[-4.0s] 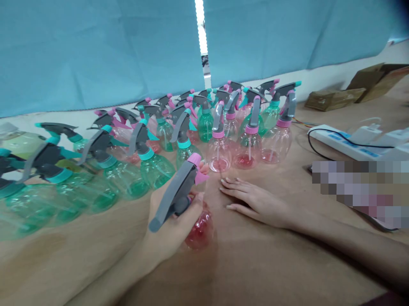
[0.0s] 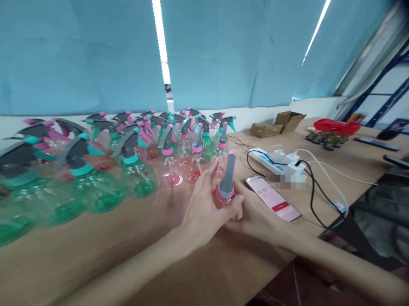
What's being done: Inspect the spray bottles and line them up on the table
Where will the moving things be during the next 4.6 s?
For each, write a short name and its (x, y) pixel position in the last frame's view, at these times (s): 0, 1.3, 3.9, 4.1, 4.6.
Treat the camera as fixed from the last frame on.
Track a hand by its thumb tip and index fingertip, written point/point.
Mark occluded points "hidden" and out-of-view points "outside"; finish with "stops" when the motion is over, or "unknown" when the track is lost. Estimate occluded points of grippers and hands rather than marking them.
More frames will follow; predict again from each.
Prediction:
pink spray bottle with grey trigger head: (225, 192) (241, 153) stops
green spray bottle with grey trigger head: hidden hidden outside (10, 301) (68, 250)
left hand: (237, 199)/(218, 164) (203, 224)/(206, 204) unknown
right hand: (219, 219)/(217, 197) (239, 162)/(247, 146) outside/(60, 260) outside/(96, 234) (101, 298)/(111, 220)

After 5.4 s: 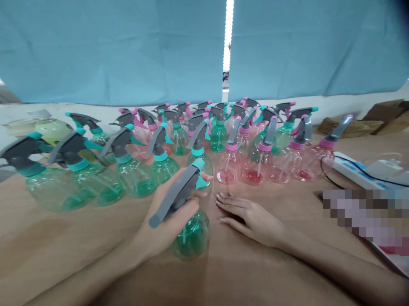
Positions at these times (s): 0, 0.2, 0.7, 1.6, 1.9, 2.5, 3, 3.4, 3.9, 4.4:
left hand: (199, 201)/(208, 180) (199, 196)/(206, 183) (195, 200)/(202, 195) (199, 199)/(209, 176) (200, 200)/(210, 176) (200, 198)/(209, 177) (200, 197)/(208, 186) (199, 199)/(204, 192) (197, 197)/(206, 181) (198, 200)/(199, 188)

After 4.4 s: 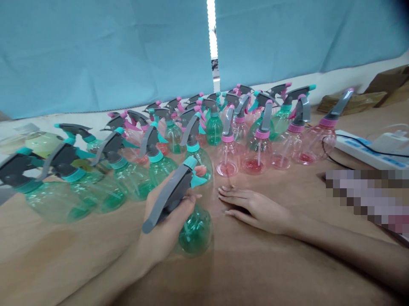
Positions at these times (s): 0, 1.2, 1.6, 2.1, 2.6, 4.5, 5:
left hand: (196, 198)/(197, 186) (199, 192)/(204, 178) (196, 196)/(201, 182) (192, 202)/(201, 195) unknown

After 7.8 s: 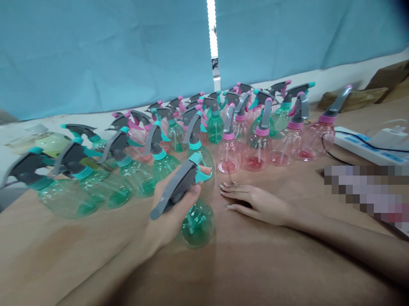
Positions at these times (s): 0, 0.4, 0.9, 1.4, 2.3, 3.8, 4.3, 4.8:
green spray bottle with grey trigger head: (194, 212) (194, 210) (191, 209) (178, 220) (36, 259) hidden (54, 208) (54, 208)
green spray bottle with grey trigger head: (58, 193) (58, 193) (58, 193) (58, 193) (58, 193) (49, 223) (130, 243) (228, 210)
left hand: (201, 186)/(207, 173) (207, 189)/(205, 171) (199, 214)/(191, 186) (177, 242)/(171, 222) outside unknown
right hand: (230, 209)/(218, 193) (230, 209)/(218, 195) (229, 209)/(217, 194) (230, 208)/(219, 197) (92, 249)/(100, 234) (26, 245)/(59, 201) (115, 276)/(138, 217) (221, 231)/(225, 198)

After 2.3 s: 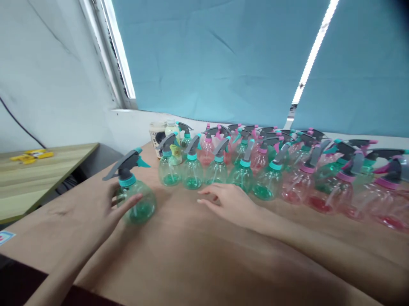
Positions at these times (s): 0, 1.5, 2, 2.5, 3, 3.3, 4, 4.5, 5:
green spray bottle with grey trigger head: (134, 195) hidden (146, 167) stops
green spray bottle with grey trigger head: (169, 165) (165, 174) (224, 210) (320, 221) (336, 220) (316, 219) (324, 213) (331, 212) (332, 211)
right hand: (202, 201)/(200, 195) (154, 181)/(170, 163) (216, 226)/(227, 195) (310, 235)/(310, 211) (316, 248)/(308, 195) (326, 246)/(302, 208) (325, 229)/(309, 213) (329, 235)/(311, 211) (328, 236)/(311, 212)

